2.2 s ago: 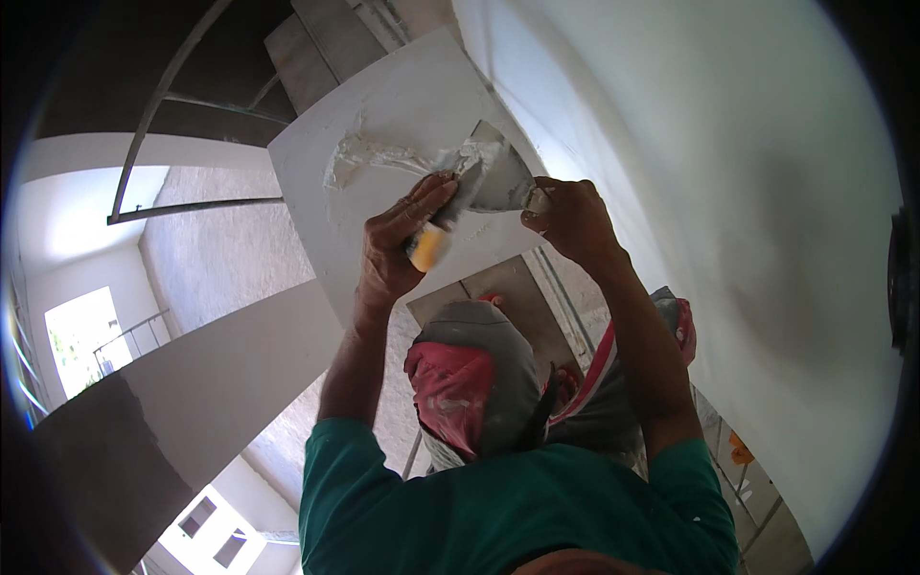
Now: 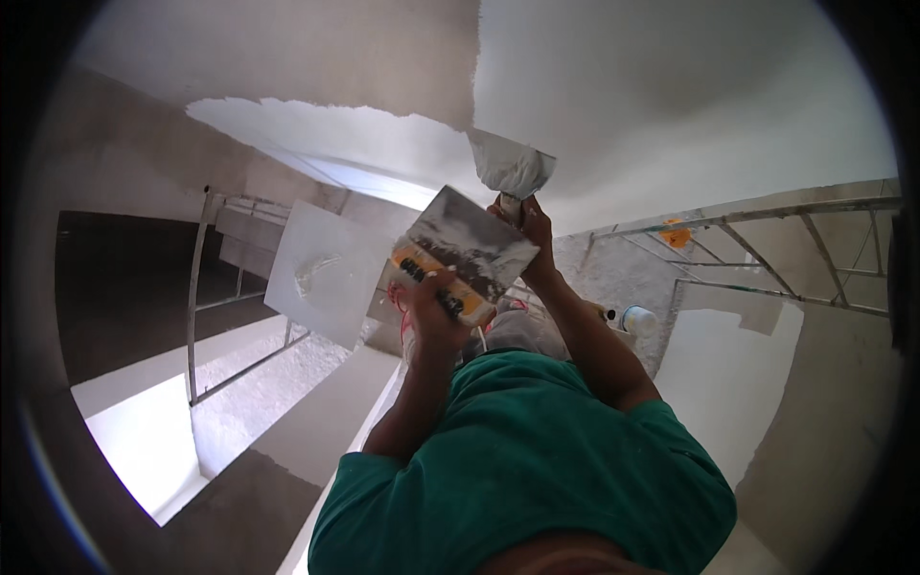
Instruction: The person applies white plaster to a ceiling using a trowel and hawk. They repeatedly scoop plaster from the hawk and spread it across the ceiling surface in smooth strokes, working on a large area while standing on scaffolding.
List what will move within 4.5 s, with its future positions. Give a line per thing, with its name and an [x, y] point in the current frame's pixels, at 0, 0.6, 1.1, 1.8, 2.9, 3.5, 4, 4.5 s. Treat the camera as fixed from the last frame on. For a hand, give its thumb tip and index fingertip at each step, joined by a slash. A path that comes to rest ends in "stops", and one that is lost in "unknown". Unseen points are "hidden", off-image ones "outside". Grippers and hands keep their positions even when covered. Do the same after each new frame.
wide plastering blade with orange and black grip: [463, 254] [471, 252] [453, 177] [457, 155] outside outside [457, 163] [464, 130]
metal putty knife: [512, 172] [526, 216] [619, 354] [634, 380] [619, 350] [621, 361] [636, 393] [623, 398]
left hand: [442, 272]/[445, 251] [455, 270]/[457, 241] [454, 190]/[446, 178] [456, 162]/[451, 156] outside outside [456, 166]/[456, 165] [462, 128]/[461, 131]
right hand: [493, 213]/[499, 201] [524, 239]/[528, 209] [612, 377]/[622, 364] [632, 404]/[638, 391] [618, 374]/[621, 365] [621, 383]/[622, 379] [636, 420]/[633, 411] [624, 423]/[620, 414]

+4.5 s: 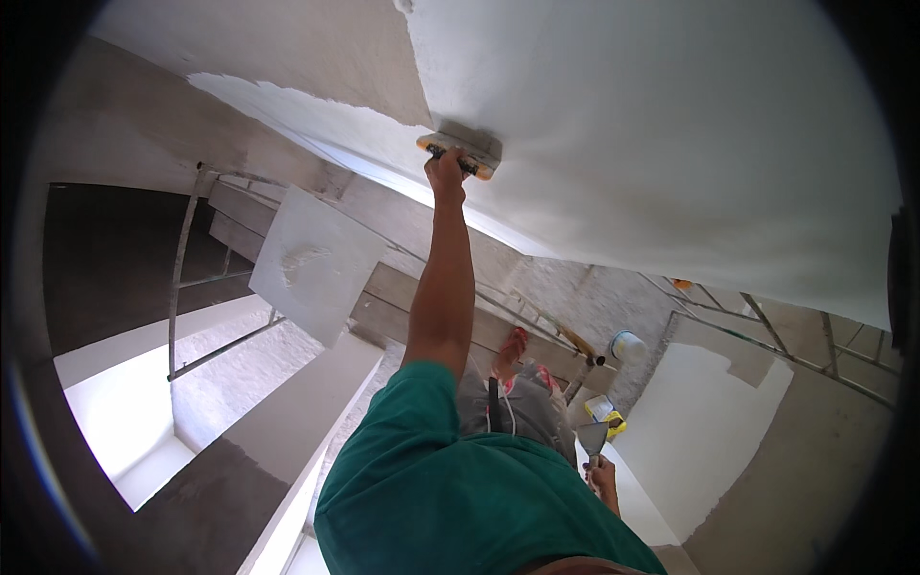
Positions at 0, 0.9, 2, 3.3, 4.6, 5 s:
wide plastering blade with orange and black grip: [461, 149] [400, 140] [492, 31] [454, 165] [435, 175] [473, 174]
metal putty knife: [592, 443] [616, 424] [604, 403] [591, 442] [616, 422] [604, 444]
left hand: [460, 147]/[460, 150] [390, 156]/[383, 138] outside/[485, 10] [451, 166]/[451, 169] [422, 181]/[418, 173] [466, 172]/[467, 177]
right hand: [589, 468]/[587, 458] [601, 439]/[602, 435] [599, 431]/[598, 425] [588, 470]/[587, 458] [616, 447]/[614, 440] [604, 473]/[600, 460]

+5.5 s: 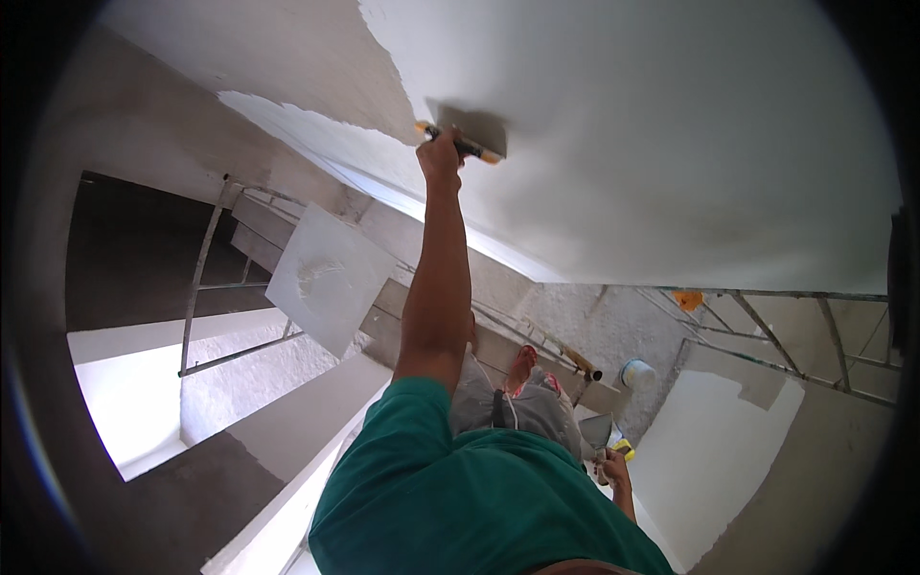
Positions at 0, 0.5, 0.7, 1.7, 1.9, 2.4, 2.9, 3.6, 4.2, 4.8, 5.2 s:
wide plastering blade with orange and black grip: [464, 141] [437, 115] [420, 100] [460, 142] [456, 47] [432, 68] [452, 186] [419, 93] [342, 10] [462, 188] [466, 168]
metal putty knife: [597, 436] [602, 414] [602, 431] [599, 435] [605, 424] [609, 428] [607, 451] [606, 424] [609, 422] [600, 455] [597, 449]
right hand: [594, 463]/[592, 455] [603, 440]/[602, 434] [601, 451]/[600, 446] [599, 461]/[596, 452] [601, 449]/[598, 441] [610, 452]/[606, 446] [608, 481]/[605, 469] [608, 453]/[603, 444] [607, 452]/[604, 445] [600, 484]/[596, 472] [597, 477]/[595, 465]

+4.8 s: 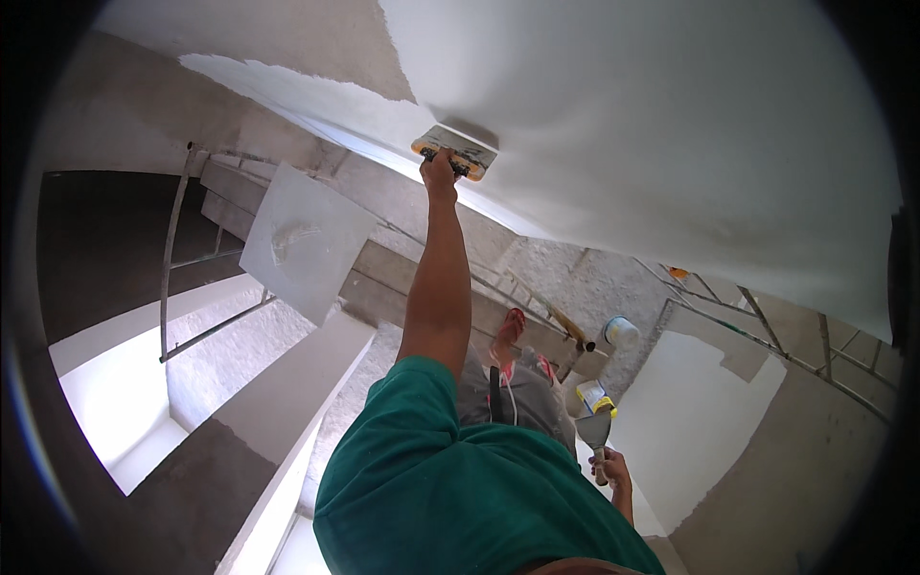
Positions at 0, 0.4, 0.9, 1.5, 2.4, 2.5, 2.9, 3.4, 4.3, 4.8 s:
wide plastering blade with orange and black grip: [454, 149] [462, 129] hidden [421, 168] [445, 104] [435, 81] [432, 169] [461, 137] [462, 157] [475, 98]
metal putty knife: [594, 434] [591, 428] [600, 398] [609, 421] [597, 424] [598, 420] [603, 427] [596, 435] [637, 422] [606, 416]
left hand: [449, 148]/[450, 152] [454, 120]/[455, 126] unknown
right hand: [594, 464]/[589, 452] [591, 456]/[588, 443] [602, 425]/[599, 418] [611, 447]/[606, 439] [600, 453]/[596, 442] [602, 449]/[597, 439] [605, 457]/[600, 447] [594, 462]/[593, 453] [620, 437]/[619, 441] [608, 423]/[609, 432]

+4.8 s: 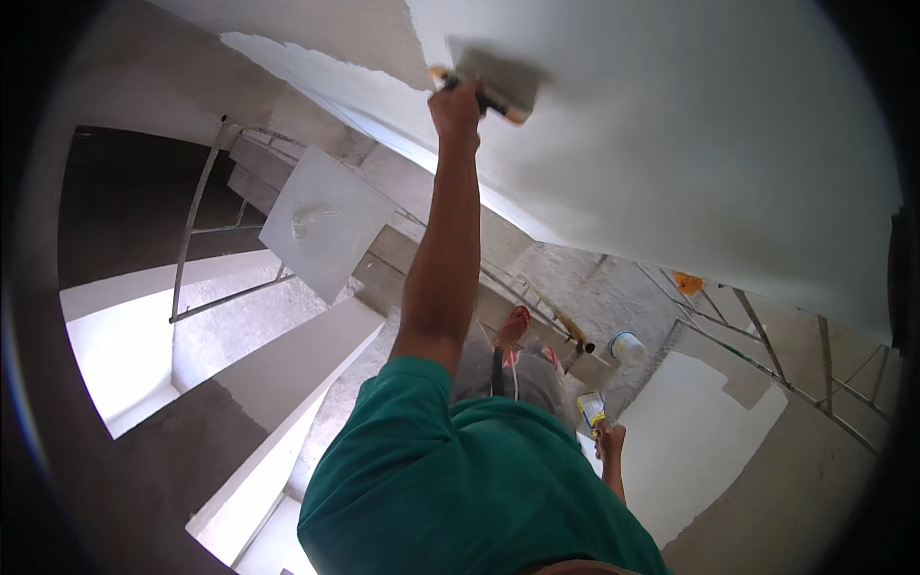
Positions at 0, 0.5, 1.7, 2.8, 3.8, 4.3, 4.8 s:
wide plastering blade with orange and black grip: [484, 88] [439, 137] hidden [458, 128] [254, 2] [349, 355] [274, 325]
metal putty knife: [598, 414] [598, 406] [612, 382] [604, 412] [624, 365] [522, 324] [375, 288]
left hand: [475, 76]/[475, 84] [422, 134]/[419, 124] outside [453, 126]/[454, 126] [135, 37]/outside [356, 383]/[336, 356] [289, 358]/[269, 333]
right hand: [599, 422]/[600, 430] [593, 413]/[595, 421] [599, 402]/[599, 397] [587, 433]/[588, 432] [614, 390]/[622, 383] [550, 360]/[551, 335] [423, 314]/[408, 288]

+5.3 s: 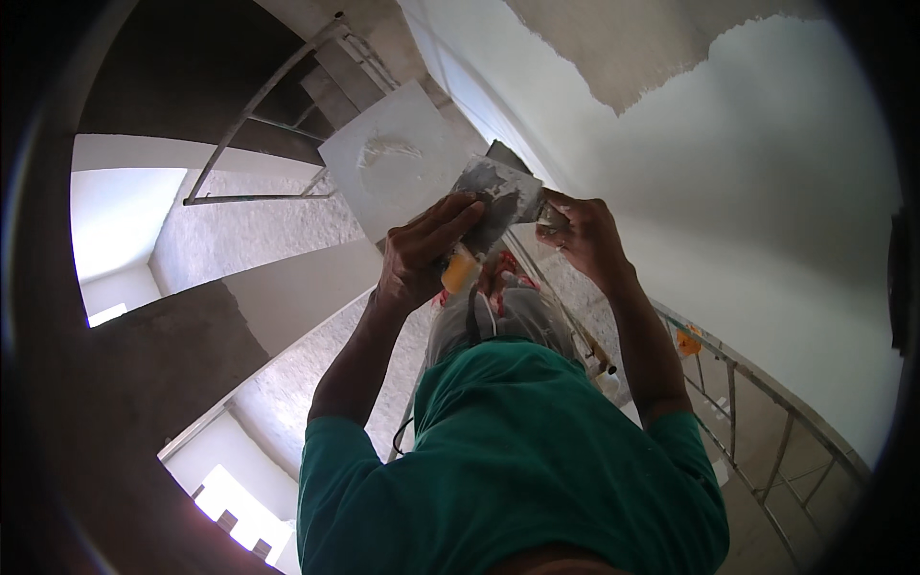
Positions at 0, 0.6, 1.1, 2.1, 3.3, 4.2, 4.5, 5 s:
wide plastering blade with orange and black grip: [486, 213] [394, 181] [394, 167] [387, 162] [409, 175] [415, 172] [390, 172] [396, 154]
metal putty knife: [526, 187] [509, 181] [512, 180] [525, 178] [522, 184] [514, 178] [469, 161] [427, 145]
left hand: [472, 244]/[481, 207] [389, 194]/[389, 179] [391, 174]/[392, 166] [388, 166]/[388, 156] [413, 182]/[412, 167] [413, 178]/[415, 170] [388, 177]/[386, 170] [403, 161]/[397, 148]
right hand: [537, 234]/[538, 197] [518, 200]/[518, 177] [514, 193]/[516, 186] [525, 192]/[529, 186] [525, 198]/[529, 190] [519, 192]/[520, 185] [478, 173]/[479, 163] [443, 157]/[444, 146]

